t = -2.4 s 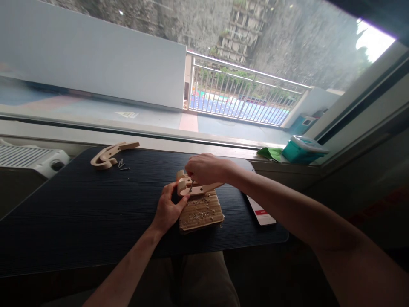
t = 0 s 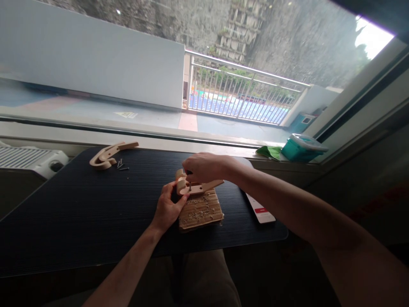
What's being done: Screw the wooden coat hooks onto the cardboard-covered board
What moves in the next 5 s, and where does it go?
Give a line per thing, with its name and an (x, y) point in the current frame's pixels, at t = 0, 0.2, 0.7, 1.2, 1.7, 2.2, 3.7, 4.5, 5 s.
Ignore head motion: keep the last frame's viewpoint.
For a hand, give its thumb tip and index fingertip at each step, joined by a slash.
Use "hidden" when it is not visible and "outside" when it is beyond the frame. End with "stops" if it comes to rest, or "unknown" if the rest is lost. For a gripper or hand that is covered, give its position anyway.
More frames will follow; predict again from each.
right hand: (190, 179)/(189, 177) (189, 177)/(188, 175) (197, 175)/(194, 177) (200, 174)/(192, 178) (192, 174)/(194, 173) (199, 173)/(193, 174) (201, 171)/(193, 173) (199, 172)/(192, 175) (193, 175)/(197, 177)

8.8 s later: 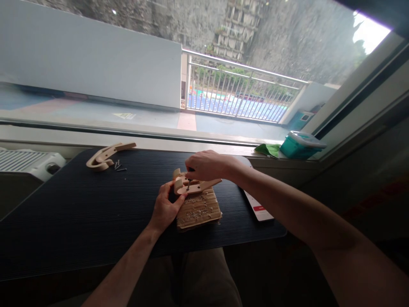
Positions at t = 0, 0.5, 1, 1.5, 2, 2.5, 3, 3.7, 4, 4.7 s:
right hand: (188, 176)/(190, 173) (195, 173)/(189, 175) (189, 176)/(184, 171) (186, 173)/(192, 170) (189, 170)/(190, 170) (187, 164)/(189, 165) (190, 170)/(190, 172) (188, 169)/(189, 171) (187, 170)/(187, 169) (185, 173)/(187, 171)

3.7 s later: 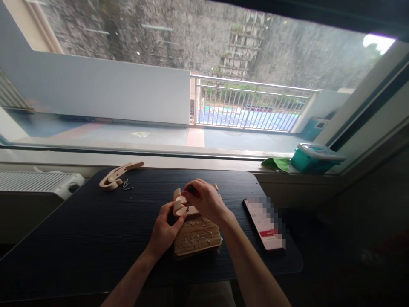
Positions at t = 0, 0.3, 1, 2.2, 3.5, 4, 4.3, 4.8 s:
stubby black screwdriver: (191, 193) (189, 191) (188, 191) (185, 199) stops
right hand: (184, 192)/(186, 193) (183, 193)/(185, 192) (181, 196)/(185, 193) (187, 200)/(186, 200) (186, 202)/(188, 199) (190, 202)/(190, 199) (188, 204)/(189, 199) (190, 199)/(189, 199)

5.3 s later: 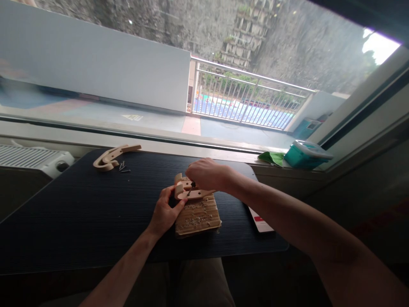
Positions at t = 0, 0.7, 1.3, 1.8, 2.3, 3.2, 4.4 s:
right hand: (198, 183)/(194, 183) (195, 185)/(192, 184) (189, 186)/(188, 183) (190, 187)/(190, 183) (192, 186)/(190, 182) (193, 183)/(190, 183) (188, 183)/(190, 181)

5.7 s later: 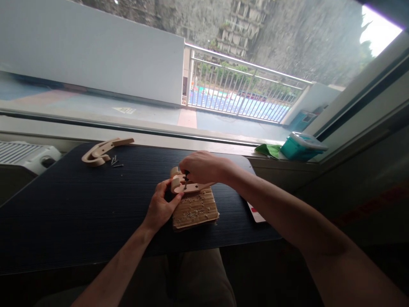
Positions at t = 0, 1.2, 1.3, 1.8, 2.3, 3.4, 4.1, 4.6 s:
right hand: (190, 176)/(188, 177) (188, 178)/(188, 173) (192, 177)/(187, 171) (190, 174)/(191, 177) (195, 176)/(191, 174) (196, 170)/(193, 172) (195, 174)/(190, 176) (186, 176)/(189, 172)

